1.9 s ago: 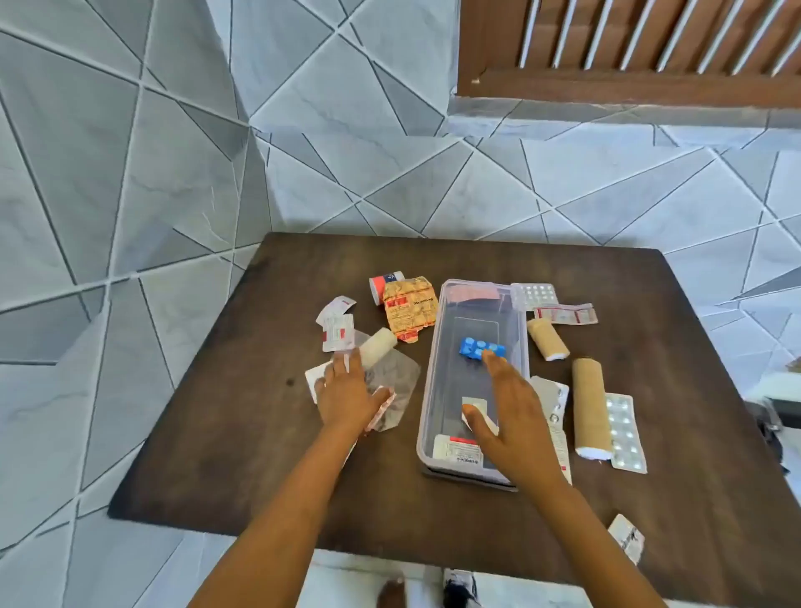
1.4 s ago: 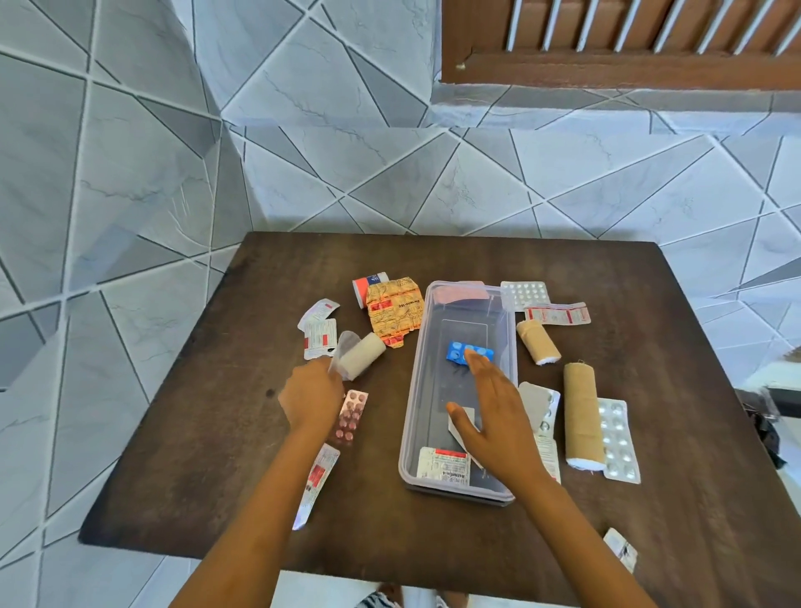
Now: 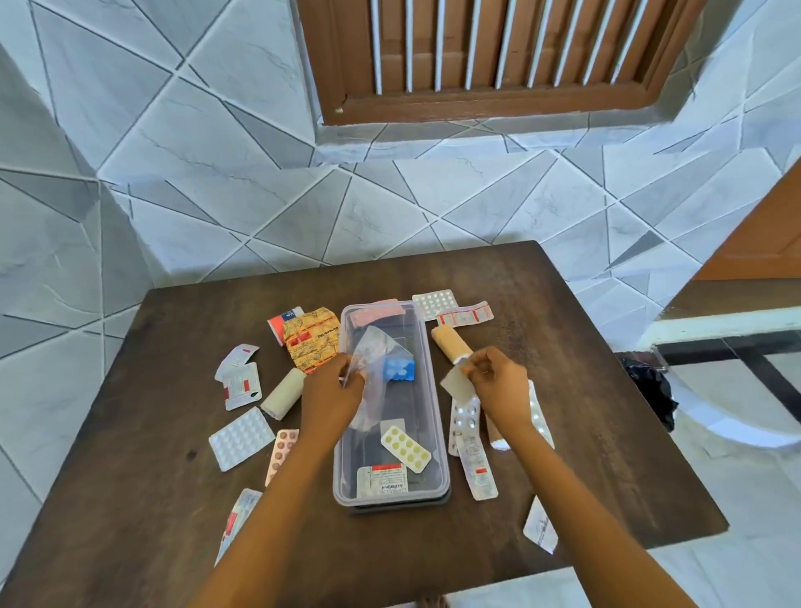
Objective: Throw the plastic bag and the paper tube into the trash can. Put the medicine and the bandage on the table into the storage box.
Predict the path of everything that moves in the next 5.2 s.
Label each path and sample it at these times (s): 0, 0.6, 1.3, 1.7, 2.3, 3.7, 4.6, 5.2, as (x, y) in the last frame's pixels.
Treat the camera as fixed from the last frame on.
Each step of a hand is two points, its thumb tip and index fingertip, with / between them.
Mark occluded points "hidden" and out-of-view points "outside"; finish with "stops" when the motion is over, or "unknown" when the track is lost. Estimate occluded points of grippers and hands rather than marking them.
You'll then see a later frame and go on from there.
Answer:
clear plastic bag: (376, 370) (542, 393) (781, 377) (737, 336) (642, 368) hidden hidden hidden
flattened paper tube: (458, 384) (625, 396) outside (780, 349) (655, 379) hidden hidden hidden
left hand: (358, 366)/(355, 356) (526, 384)/(523, 386) (750, 370)/(755, 358) (719, 337)/(725, 333) (629, 369)/(634, 368) (788, 294)/(758, 266) (763, 588)/(716, 572) (482, 592)/(414, 564)
right hand: (470, 365)/(472, 362) (652, 391)/(654, 390) outside outside/(798, 342) (671, 380)/(662, 375) outside (766, 504)/(718, 438) (516, 533)/(485, 465)

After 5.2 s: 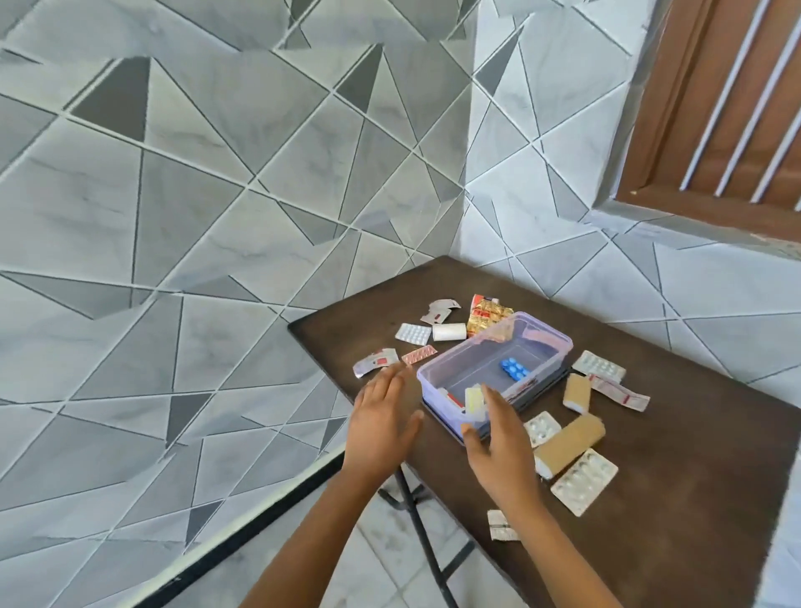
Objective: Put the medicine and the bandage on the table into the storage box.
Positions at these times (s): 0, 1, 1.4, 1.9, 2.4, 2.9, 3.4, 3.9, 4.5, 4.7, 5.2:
long silver medicine strip with red label: (374, 362) (375, 355) (373, 360) (442, 331) (446, 352) (450, 373) stops
blister strip of brown pills: (418, 355) (401, 336) (411, 337) (474, 353) (459, 390) (463, 380) stops
narrow white medicine strip with red mark: (504, 458) (504, 458) (504, 458) (504, 458) (504, 458) (499, 462) (527, 466) (482, 353) (484, 364) stops
small white pill pack with dark print: (502, 525) (502, 525) (502, 525) (502, 525) (502, 525) (506, 520) (537, 503) (490, 375) (495, 390) stops
left hand: (420, 412)/(408, 367) (378, 360)/(385, 344) (380, 357)/(383, 350) (443, 327)/(455, 318) (460, 372)/(466, 375) (505, 437)/(520, 444) (514, 452)/(523, 446) (478, 341)/(490, 338) (507, 362)/(515, 364) (541, 390)/(546, 392) (549, 426)/(558, 420)
right hand: (462, 427)/(482, 388) (407, 346)/(422, 342) (410, 349)/(426, 351) (477, 366)/(507, 355) (468, 396)/(475, 398) (501, 491)/(536, 496) (542, 494)/(538, 496) (501, 367)/(505, 363) (536, 392)/(559, 384) (576, 448)/(604, 453) (581, 478)/(610, 498)

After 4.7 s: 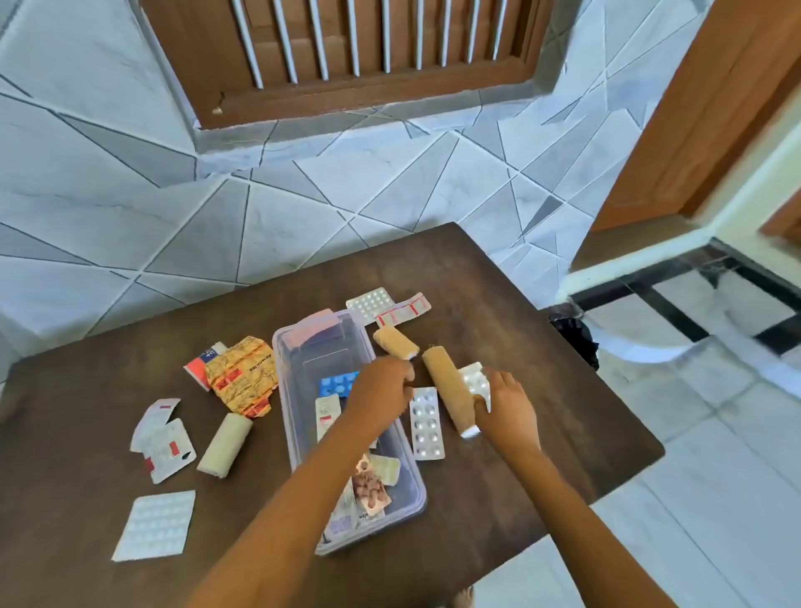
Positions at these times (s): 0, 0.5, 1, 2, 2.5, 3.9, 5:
silver ten-pill blister strip: (427, 422) (435, 423) (323, 374) (306, 360) (308, 375) stops
large silver blister strip of white pills: (476, 384) (478, 391) (402, 342) (344, 369) (346, 357) stops
short tan bandage roll: (396, 342) (396, 342) (396, 342) (396, 342) (401, 345) (348, 494) (351, 509)
long tan bandage roll: (451, 390) (451, 390) (451, 390) (451, 390) (452, 391) (376, 451) (383, 450)
left hand: (412, 383)/(408, 378) (430, 395)/(422, 382) (303, 350)/(298, 340) (321, 385)/(325, 370) (401, 349)/(396, 328) (336, 478)/(342, 464) (177, 524)/(131, 495)
right hand: (478, 390)/(486, 368) (482, 399)/(497, 385) (398, 346)/(411, 305) (340, 375)/(335, 351) (436, 380)/(451, 350) (359, 438)/(358, 416) (237, 461)/(204, 426)

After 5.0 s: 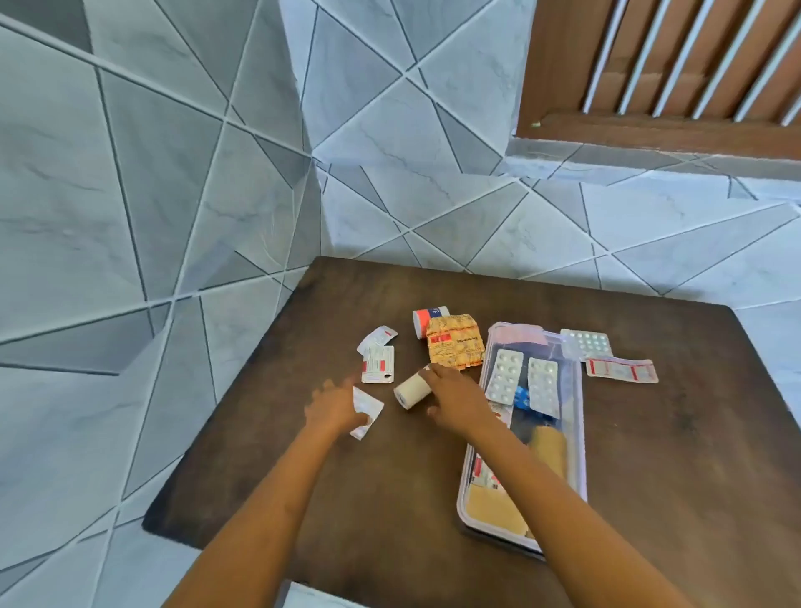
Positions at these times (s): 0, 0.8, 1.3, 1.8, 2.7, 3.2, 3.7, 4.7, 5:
wide white blister sheet: (363, 411) (459, 378) (492, 394) (544, 391) (529, 413) stops
white gauze roll: (414, 389) (525, 405) (508, 463) stops
red and blue adhesive tape roll: (431, 320) (431, 320) (431, 320) (431, 320) (427, 265) (425, 266) (481, 282) (525, 361) (525, 361)
left hand: (368, 419)/(350, 379) (449, 366)/(450, 340) (482, 379)/(486, 354) (527, 400)/(529, 379) (447, 297)/(439, 271) (421, 277)/(422, 252) (487, 300)/(481, 267) (543, 307)/(536, 301) (523, 337)/(513, 331)
right hand: (429, 404)/(419, 363) (507, 391)/(536, 365) (511, 449)/(522, 420) (578, 437)/(587, 396) (529, 333)/(545, 310) (513, 315)/(535, 316) (542, 351)/(567, 328) (612, 379)/(615, 353) (625, 376)/(628, 347)

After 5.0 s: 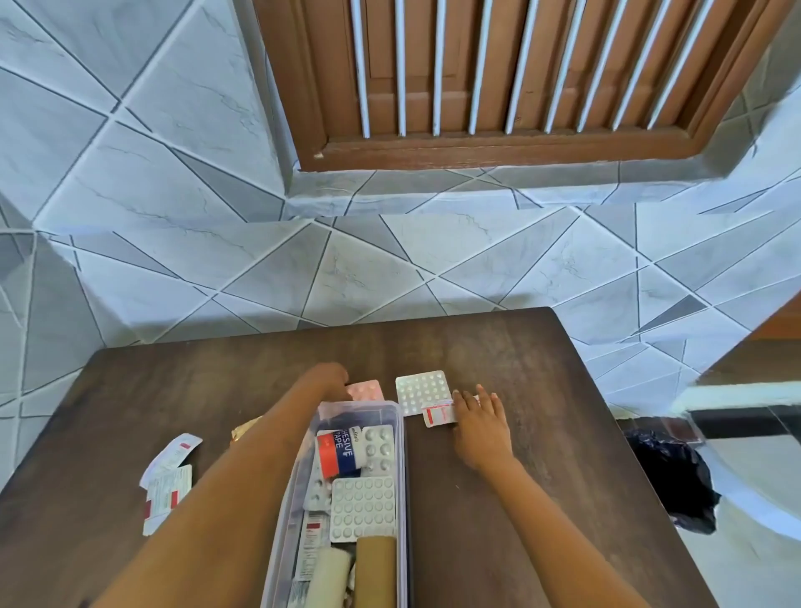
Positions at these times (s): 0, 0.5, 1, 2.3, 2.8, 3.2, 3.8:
pink blister strip: (363, 391) (337, 359) (319, 514) (325, 521) stops
silver blister strip with red-printed back: (446, 412) (435, 389) (348, 507) (377, 466) stops
silver blister sheet of tiny pills: (423, 391) (423, 391) (423, 391) (423, 391) (431, 394) (405, 349) (323, 525)
left hand: (351, 402)/(344, 394) (329, 359)/(325, 365) (303, 522)/(316, 487) (341, 450)/(347, 444) (412, 410)/(422, 363) (393, 348)/(389, 332) (307, 518)/(319, 473)
right hand: (459, 420)/(459, 383) (438, 401)/(445, 377) (368, 489)/(367, 468) (388, 468)/(405, 417) (393, 481)/(405, 439) (394, 484)/(406, 435) (389, 513)/(402, 458)

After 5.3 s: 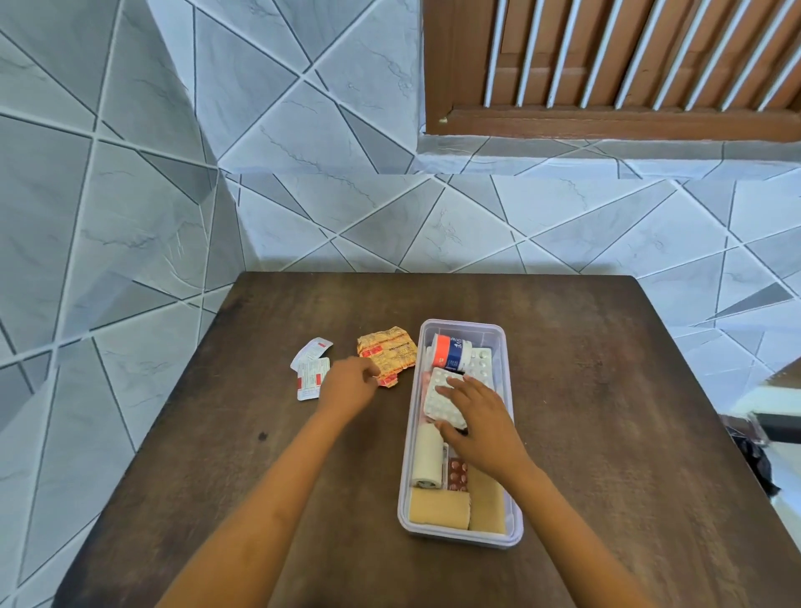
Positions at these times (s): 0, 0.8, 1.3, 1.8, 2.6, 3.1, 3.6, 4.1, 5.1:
orange foil medicine pack: (388, 352) (377, 362) (378, 371) (478, 360) (466, 401) (477, 399) stops
white medicine packet with red label: (312, 379) (321, 377) (320, 375) (384, 354) (433, 407) (448, 468) (449, 459) stops
small curved white medicine strip: (310, 352) (310, 352) (310, 352) (310, 352) (310, 352) (310, 352) (310, 352) (325, 353) (494, 361)
left hand: (372, 376)/(378, 372) (324, 381)/(325, 351) (310, 371)/(314, 354) (371, 343)/(376, 336) (423, 390)/(428, 377) (453, 434)/(459, 426) (334, 381)/(341, 374) (325, 367)/(319, 343) (492, 364)/(491, 346)
right hand: (432, 417)/(434, 380) (389, 367)/(372, 324) (370, 352)/(371, 330) (503, 351)/(500, 341) (477, 415)/(477, 388) (505, 415)/(499, 378) (414, 378)/(426, 342) (391, 374)/(412, 344) (518, 405)/(516, 376)

